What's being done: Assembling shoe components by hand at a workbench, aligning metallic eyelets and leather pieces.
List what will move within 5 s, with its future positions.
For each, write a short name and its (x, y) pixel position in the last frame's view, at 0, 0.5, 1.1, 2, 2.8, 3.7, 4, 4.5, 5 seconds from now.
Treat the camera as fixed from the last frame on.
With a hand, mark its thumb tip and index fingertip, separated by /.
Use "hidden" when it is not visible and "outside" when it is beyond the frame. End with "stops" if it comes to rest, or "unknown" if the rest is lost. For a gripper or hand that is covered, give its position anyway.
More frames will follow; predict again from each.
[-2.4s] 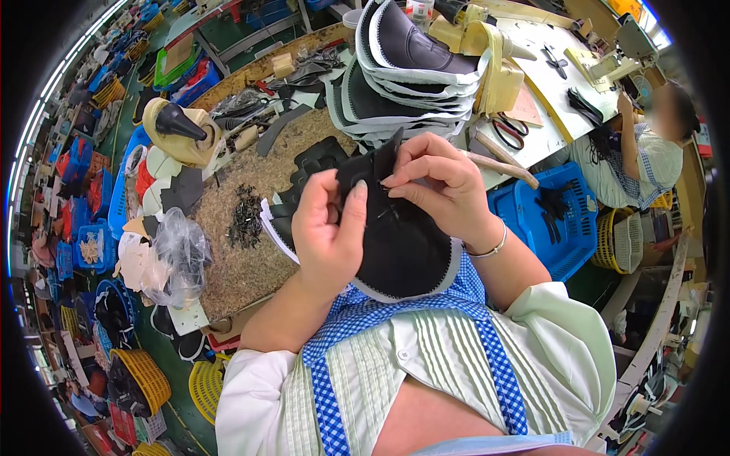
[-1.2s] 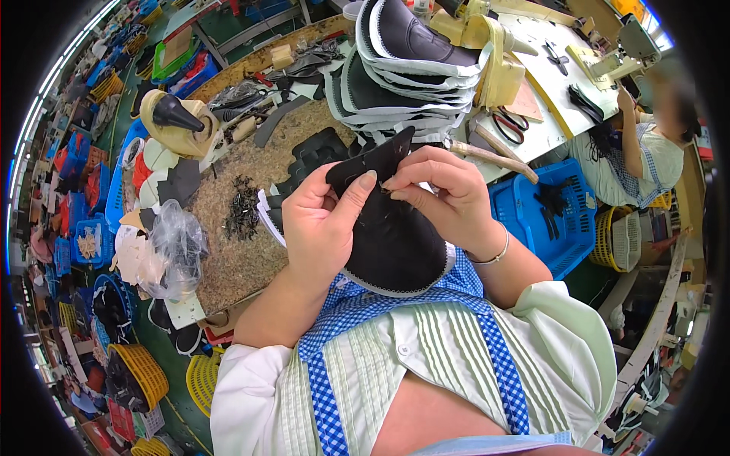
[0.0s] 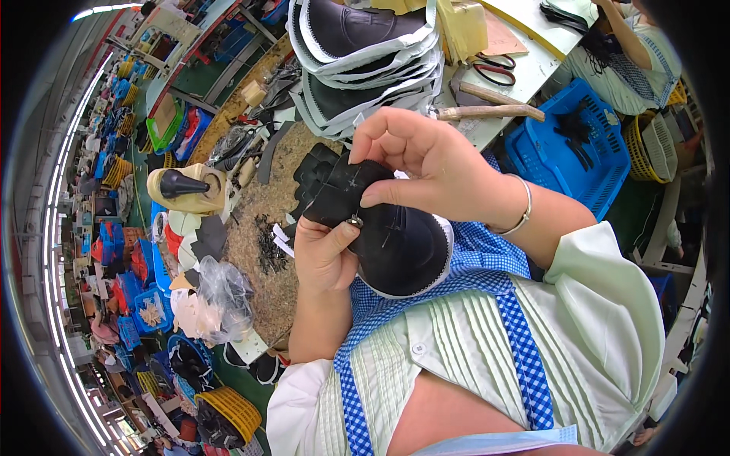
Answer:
black leather shoe upper with white trim: (386, 231) (380, 233) (385, 240) (371, 240) (394, 267) (341, 243) (335, 213) stops
small metal ornament: (355, 221) (356, 211) (370, 215) (367, 214) hidden hidden (322, 184) stops
small metal ornament: hidden hidden hidden hidden hidden hidden hidden (267, 210) (287, 217)
left hand: (353, 227)/(345, 186) (346, 220)/(348, 182) (363, 228)/(348, 196) (358, 223)/(343, 201) (387, 279)/(379, 255) (330, 212)/(306, 202) (259, 222)/(250, 218) (266, 215)/(262, 212) (278, 217)/(279, 212)
right hand: (373, 200)/(356, 158) (376, 204)/(361, 159) (381, 204)/(348, 165) (378, 221)/(362, 188) (412, 248)/(395, 244) (342, 203)/(323, 173) (360, 256)/(324, 221) (365, 259)/(330, 224) (325, 215)/(315, 195)

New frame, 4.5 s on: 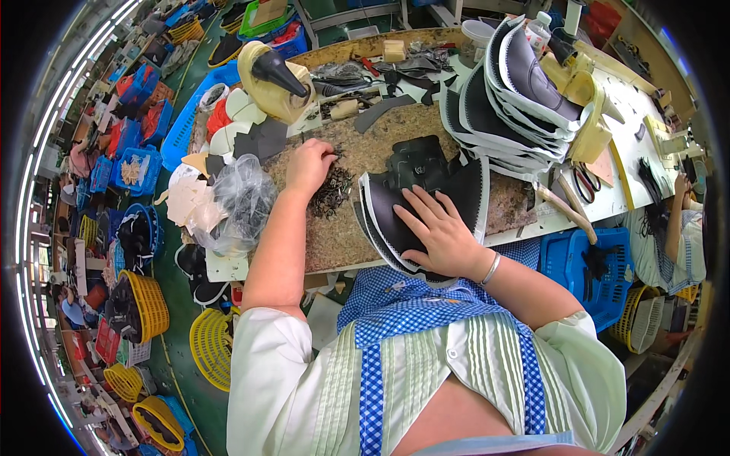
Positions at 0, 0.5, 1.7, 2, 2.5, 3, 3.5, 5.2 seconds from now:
black leather shoe upper with white trim: (533, 78) (533, 78) (533, 78) (533, 78) (525, 95) (557, 116) (480, 227) (482, 251)
small metal ornament: (335, 154) (371, 175) (480, 227) (504, 211) (500, 217) (527, 253) (472, 186) (448, 236)
left hand: (332, 157)/(329, 152) (366, 169)/(367, 165) (480, 229)/(491, 225) (514, 211)/(521, 202) (529, 87)/(516, 60) (544, 85)/(547, 53) (466, 175)/(475, 176) (462, 242)/(470, 192)
right hand: (408, 256)/(402, 207) (418, 199)/(419, 176) (500, 233)/(506, 234) (518, 222)/(530, 210) (518, 223)/(523, 209) (552, 265)/(566, 249) (494, 197)/(497, 186) (501, 235)/(525, 196)

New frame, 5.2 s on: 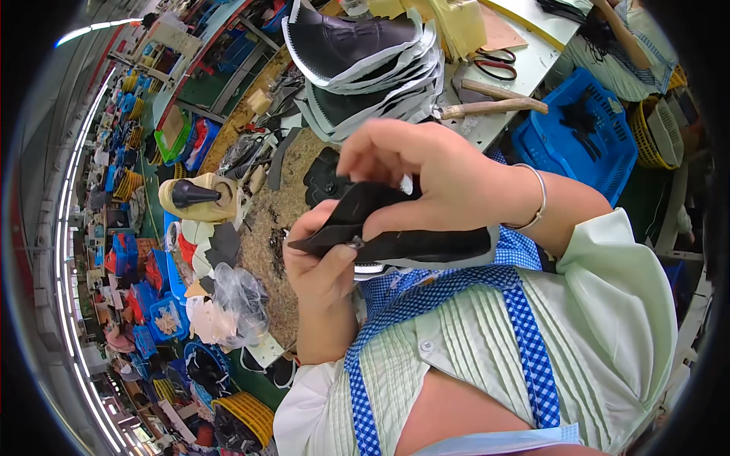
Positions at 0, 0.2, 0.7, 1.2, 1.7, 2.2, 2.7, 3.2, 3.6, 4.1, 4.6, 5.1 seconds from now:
black leather shoe upper with white trim: (394, 234) (399, 234) (397, 229) (393, 237) (391, 211) (410, 254) (386, 261) (352, 236) (360, 216) (331, 222) stops
small metal ornament: (356, 242) (355, 233) (364, 218) (367, 228) (369, 211) hidden hidden hidden (337, 186) stops
left hand: (348, 250)/(328, 204) (343, 240)/(336, 195) (357, 235)/(338, 198) (356, 241)/(342, 198) (368, 223)/(347, 210) (409, 254)/(401, 235) (395, 255)/(384, 231) (334, 208)/(310, 203) (278, 224)/(271, 227) (299, 220)/(296, 212) (370, 219)/(361, 216) (380, 225)/(372, 213)
right hand: (370, 223)/(354, 178) (374, 224)/(357, 186) (379, 220)/(358, 190) (382, 227)/(364, 204) (387, 221)/(371, 195) (441, 223)/(434, 221) (409, 236)/(423, 224) (355, 187)/(345, 159) (390, 247)/(349, 212) (352, 226)/(318, 197) (377, 232)/(372, 215) (394, 222)/(389, 209)

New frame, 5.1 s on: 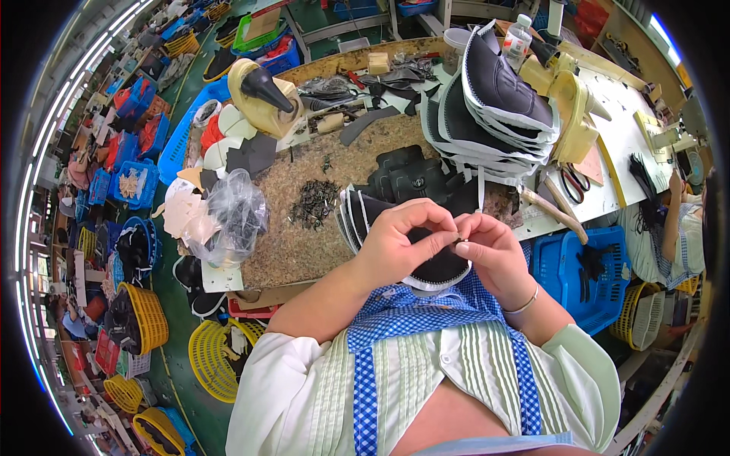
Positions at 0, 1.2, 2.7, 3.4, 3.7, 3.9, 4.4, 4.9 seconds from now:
black leather shoe upper with white trim: (503, 82) (503, 82) (470, 214) (458, 239) (459, 241) (462, 245) stops
small metal ornament: (460, 239) (478, 231) (496, 218) (466, 194) (469, 198) (465, 199) (460, 206) (443, 213)
left hand: (451, 241)/(453, 228) (465, 243)/(477, 237) (462, 189)/(464, 158) (448, 182)/(452, 192) (452, 183)/(451, 199) (460, 192)/(456, 191) (449, 215)/(447, 184) (442, 214)/(452, 184)
right hand: (463, 247)/(465, 234) (478, 245)/(486, 235) (498, 224)/(501, 208) (472, 205)/(476, 192) (477, 207)/(480, 196) (475, 205)/(479, 196) (467, 219)/(481, 200) (468, 224)/(472, 195)

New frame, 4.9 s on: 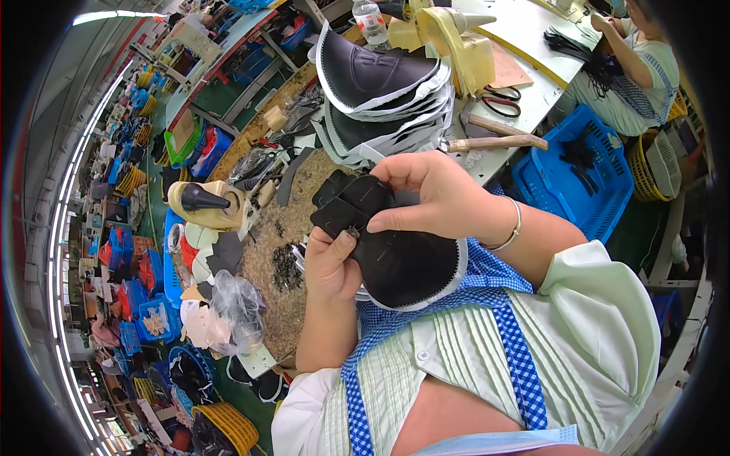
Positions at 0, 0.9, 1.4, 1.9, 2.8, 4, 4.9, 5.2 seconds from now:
black leather shoe upper with white trim: (397, 249) (390, 254) (396, 258) (388, 256) (375, 251) (382, 256) (320, 262) (320, 262)
small metal ornament: (354, 231) hidden hidden hidden (367, 231) hidden (334, 219) hidden
left hand: (349, 235)/(351, 201) (377, 239)/(363, 223) (388, 246)/(375, 229) (377, 247)/(367, 232) (355, 235)/(347, 210) (387, 254)/(375, 238) (284, 220)/(272, 218) (294, 228)/(285, 230)
right hand: (375, 229)/(367, 201) (391, 224)/(384, 211) (397, 233)/(385, 220) (390, 240)/(384, 222) (380, 221)/(359, 199) (407, 243)/(412, 231) (367, 237)/(332, 201) (372, 272)/(344, 232)

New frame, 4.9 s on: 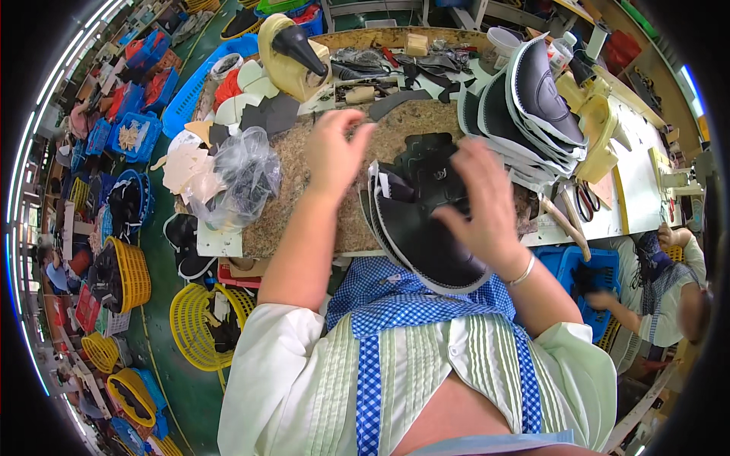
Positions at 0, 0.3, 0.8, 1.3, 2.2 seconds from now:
small metal ornament: hidden hidden (447, 180) (486, 228) (494, 225)
left hand: (373, 132)/(361, 120) (351, 143)/(341, 138) (431, 177)/(427, 164) (479, 245)/(486, 216) (478, 234)/(488, 225)
right hand: (448, 212)/(459, 161) (411, 240)/(418, 188) (449, 205)/(462, 177) (496, 229)/(496, 224) (489, 242)/(502, 236)

